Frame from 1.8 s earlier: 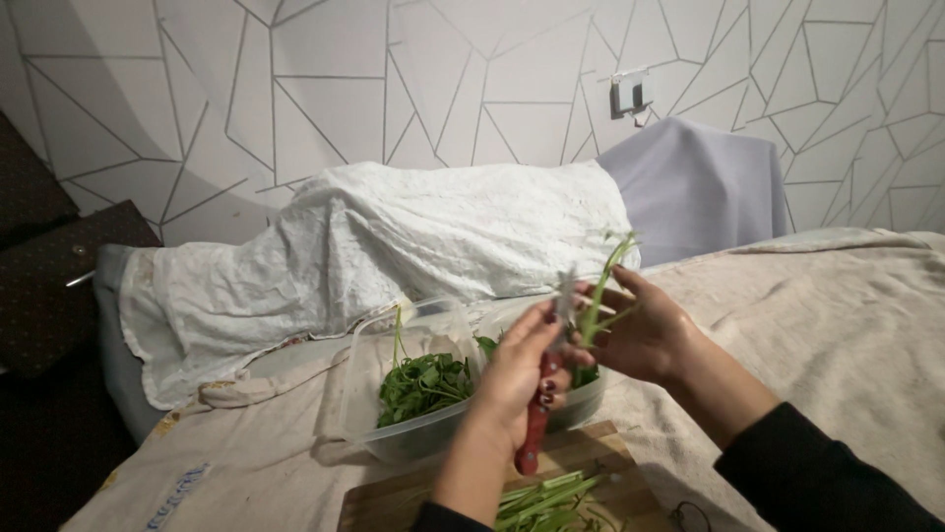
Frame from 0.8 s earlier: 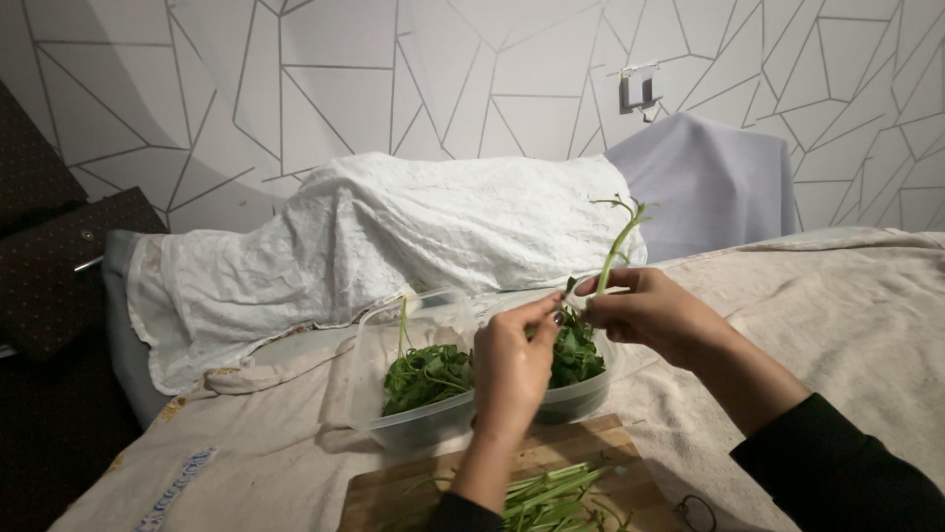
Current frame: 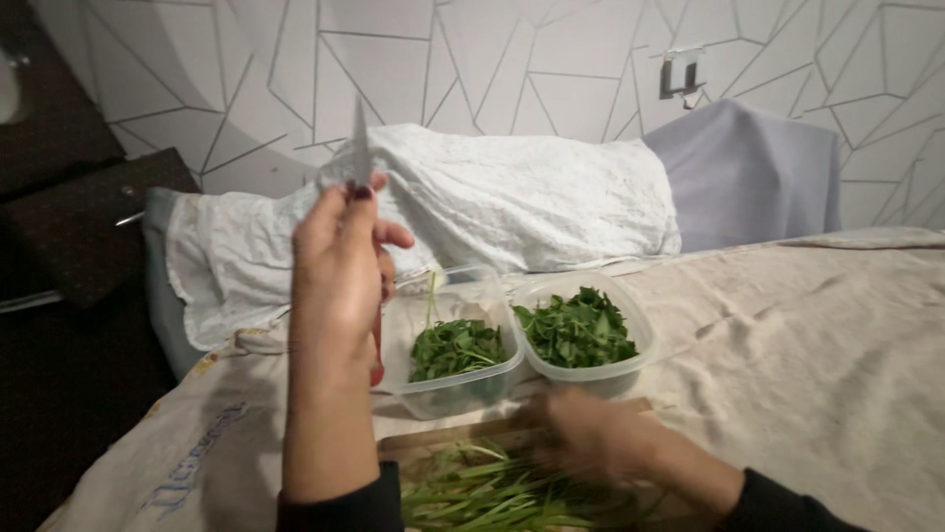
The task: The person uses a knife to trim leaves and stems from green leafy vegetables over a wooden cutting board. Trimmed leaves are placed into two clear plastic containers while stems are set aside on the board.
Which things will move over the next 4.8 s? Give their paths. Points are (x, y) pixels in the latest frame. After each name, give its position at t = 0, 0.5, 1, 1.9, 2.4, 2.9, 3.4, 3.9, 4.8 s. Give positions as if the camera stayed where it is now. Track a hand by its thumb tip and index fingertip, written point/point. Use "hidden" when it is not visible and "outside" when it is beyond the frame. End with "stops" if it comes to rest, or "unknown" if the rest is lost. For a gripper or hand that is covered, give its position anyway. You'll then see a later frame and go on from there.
red-handled knife: (365, 222) (337, 195) (394, 239) (423, 251) (420, 248) (445, 245) (459, 252) hidden hidden
branching leafy sprig: hidden hidden hidden (487, 269) (465, 274) (509, 282) (532, 300) (578, 326) (586, 355)
left hand: (366, 194)/(391, 176) (351, 181)/(378, 177) (403, 230)/(414, 249) (432, 240)/(432, 269) (447, 256)/(449, 275) (464, 250)/(467, 266) (464, 251)/(466, 262) (459, 312)/(453, 312) (464, 291)/(457, 294)
right hand: (535, 456)/(507, 418) (489, 401)/(476, 371) (438, 323)/(435, 308) (528, 268)/(528, 263) (499, 294)/(492, 279) (512, 287)/(513, 283) (530, 300)/(523, 300) (558, 280)/(564, 281) (569, 299)/(550, 306)

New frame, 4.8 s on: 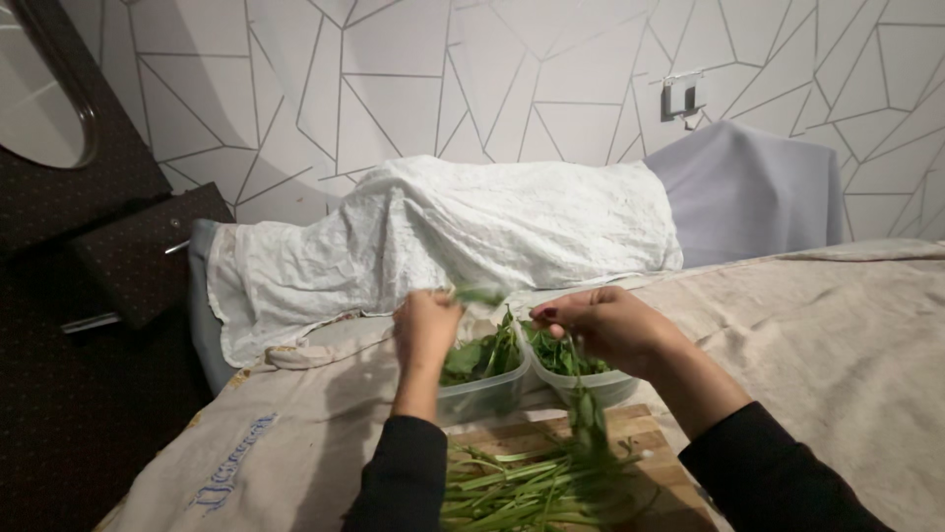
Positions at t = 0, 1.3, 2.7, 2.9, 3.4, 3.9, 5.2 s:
red-handled knife: hidden (560, 304) (579, 295) (540, 291) (529, 325) (538, 300) (566, 290)
branching leafy sprig: (573, 362) (607, 313) (592, 289) (589, 283) (578, 302) (571, 298) (585, 277)
left hand: (464, 307)/(457, 310) (596, 315)/(593, 314) (576, 297)/(587, 272) (544, 290)/(542, 266) (545, 297)/(556, 305) (561, 299)/(564, 298) (565, 294)/(566, 272)
right hand: (555, 311)/(539, 318) (630, 262)/(617, 253) (611, 271)/(603, 272) (617, 268)/(605, 270) (594, 292)/(584, 301) (588, 295)/(578, 306) (603, 280)/(596, 287)

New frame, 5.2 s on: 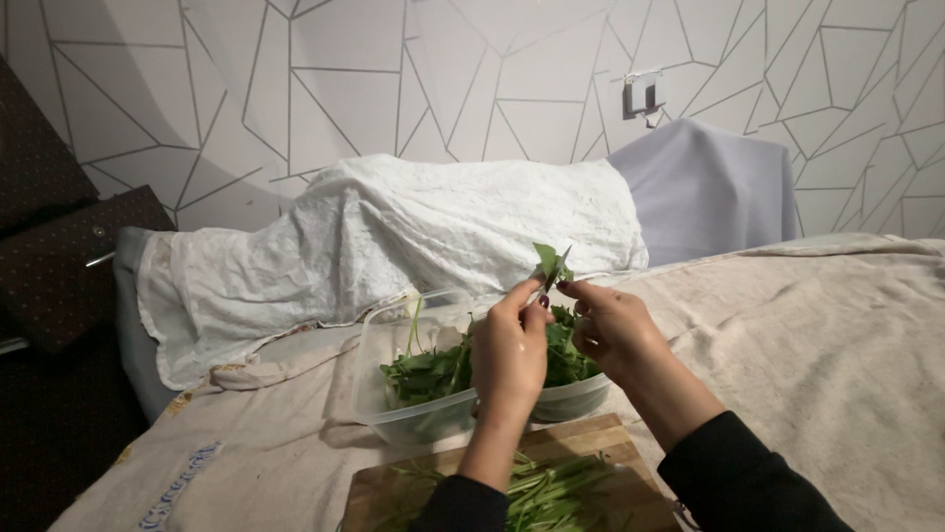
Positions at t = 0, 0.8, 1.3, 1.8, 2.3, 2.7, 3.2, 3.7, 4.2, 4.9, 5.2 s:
red-handled knife: (537, 300) (542, 305) (540, 301) (538, 298) (537, 302) (515, 310) (547, 309) (534, 306) (508, 317) (508, 320) (512, 286)
branching leafy sprig: (557, 285) (561, 289) (566, 292) (549, 298) (549, 290) (548, 300) (563, 299) (558, 300) (587, 273) (539, 297) (547, 281)
left hand: (536, 304)/(536, 280) (550, 308)/(549, 280) (518, 319)/(504, 301) (537, 302)/(538, 294) (536, 305)/(539, 283) (514, 317)/(514, 298) (548, 316)/(552, 301) (532, 315)/(536, 296) (524, 316)/(534, 327) (534, 303)/(537, 318) (509, 274)/(526, 314)
right hand: (575, 287)/(567, 294) (577, 288)/(562, 297) (571, 300)/(567, 299) (561, 302)/(556, 301) (561, 297)/(557, 295) (560, 305)/(560, 312) (573, 297)/(575, 295) (565, 299)/(568, 294) (603, 267)/(599, 264) (549, 319)/(549, 312) (565, 286)/(556, 286)

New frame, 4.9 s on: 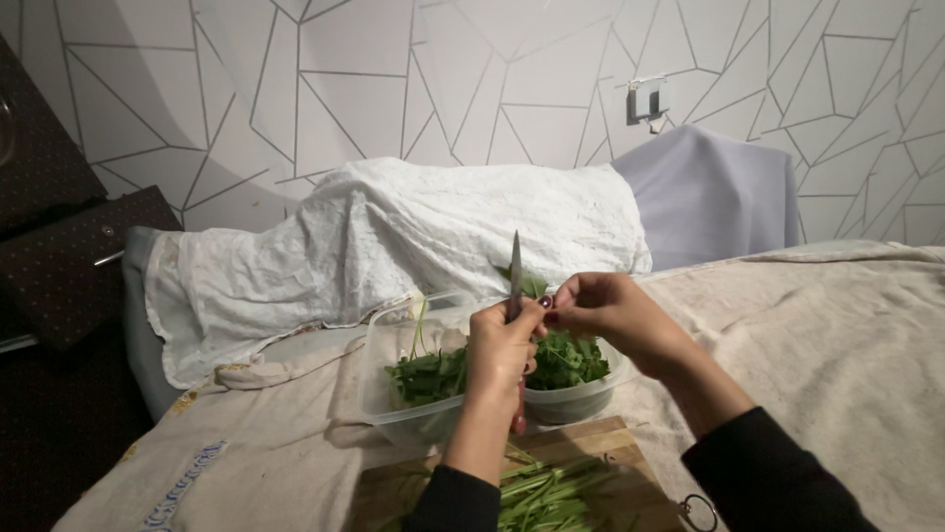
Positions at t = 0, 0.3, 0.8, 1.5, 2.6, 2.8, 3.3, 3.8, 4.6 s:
red-handled knife: (514, 321) (518, 287) (545, 293) (536, 312) (557, 303) (559, 304) (546, 317) (554, 317) (524, 338)
branching leafy sprig: (545, 299) (553, 283) (560, 282) (581, 294) (567, 287) (570, 285) (581, 292) (570, 301) (579, 299)
left hand: (539, 305)/(542, 319) (515, 276)/(532, 316) (552, 292)/(549, 261) (531, 325)/(535, 307) (560, 305)/(555, 277) (560, 308)/(558, 276) (546, 320)/(547, 293) (556, 322)/(563, 307) (524, 343)/(522, 331)
right hand: (555, 321)/(554, 314) (571, 288)/(561, 288) (572, 280)/(564, 283) (592, 293)/(594, 298) (579, 287)/(568, 296) (580, 287)/(569, 295) (591, 299)/(588, 304) (580, 298)/(578, 299) (579, 300)/(582, 296)

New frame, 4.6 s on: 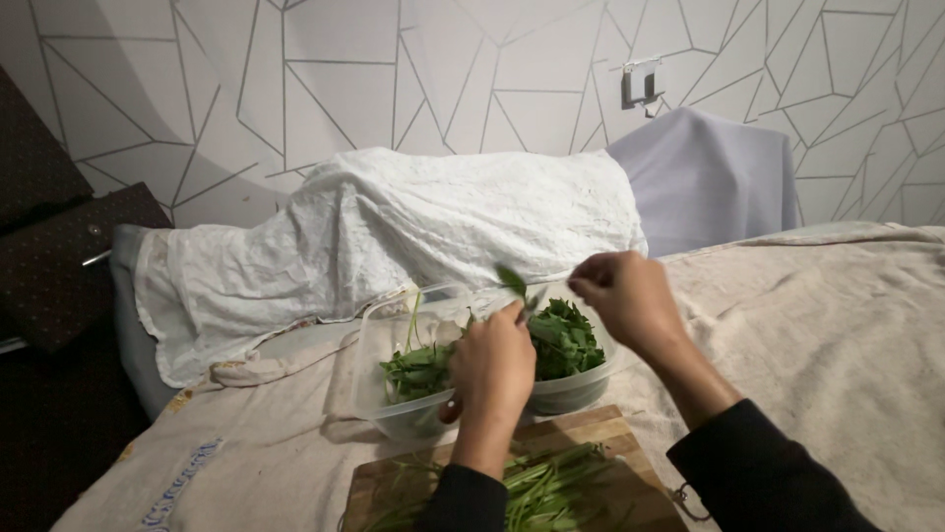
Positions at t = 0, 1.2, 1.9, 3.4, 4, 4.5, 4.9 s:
red-handled knife: (518, 322) (338, 278) (337, 257) (475, 272) (493, 267) (544, 271) (547, 267)
branching leafy sprig: (573, 282) hidden (502, 504) hidden hidden hidden hidden
thick-stalked leafy sprig: (461, 346) (461, 346) hidden (539, 298) (567, 286) (585, 263) (576, 262)
left hand: (518, 327)/(516, 316) (342, 278)/(348, 285) (344, 256)/(355, 265) (509, 283)/(508, 276) (522, 283)/(523, 276) (533, 271)/(556, 277) (543, 286)/(548, 253)
right hand: (573, 283)/(576, 279) outside/(438, 463) (427, 359)/(417, 357) (534, 271)/(526, 266) (559, 280)/(555, 274) (572, 258)/(578, 242) (564, 266)/(576, 262)

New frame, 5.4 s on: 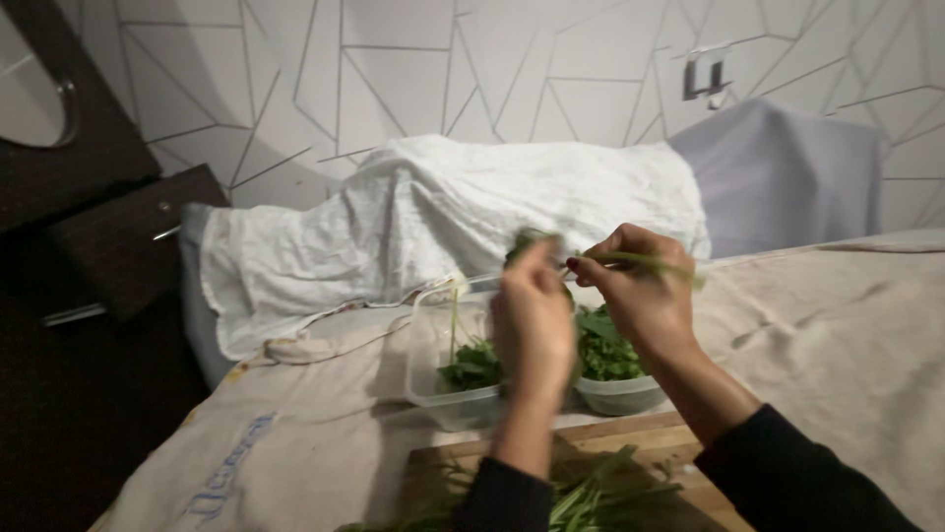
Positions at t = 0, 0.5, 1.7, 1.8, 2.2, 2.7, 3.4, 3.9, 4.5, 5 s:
red-handled knife: hidden hidden (603, 281) (601, 277) (599, 278) (559, 294) (617, 280) (612, 278) (607, 281) (564, 302)
thick-stalked leafy sprig: (588, 266) (556, 307) (612, 276) (615, 280) (615, 274) (629, 274) (630, 265) (624, 264) (618, 264) (639, 264)
left hand: (544, 269)/(549, 240) (496, 271)/(509, 246) (600, 279)/(609, 261) (594, 283)/(605, 262) (595, 285)/(600, 249) (553, 309)/(559, 290) (613, 289)/(618, 267) (610, 290)/(610, 259) (607, 289)/(614, 283) (549, 310)/(560, 290)
right hand: (580, 260)/(589, 263) (558, 308)/(534, 287) (618, 269)/(608, 266) (621, 271)/(615, 267) (622, 263)/(621, 253) (643, 260)/(640, 257) (648, 253)/(643, 255) (641, 256)/(637, 260) (641, 261)/(631, 266) (683, 237)/(670, 246)

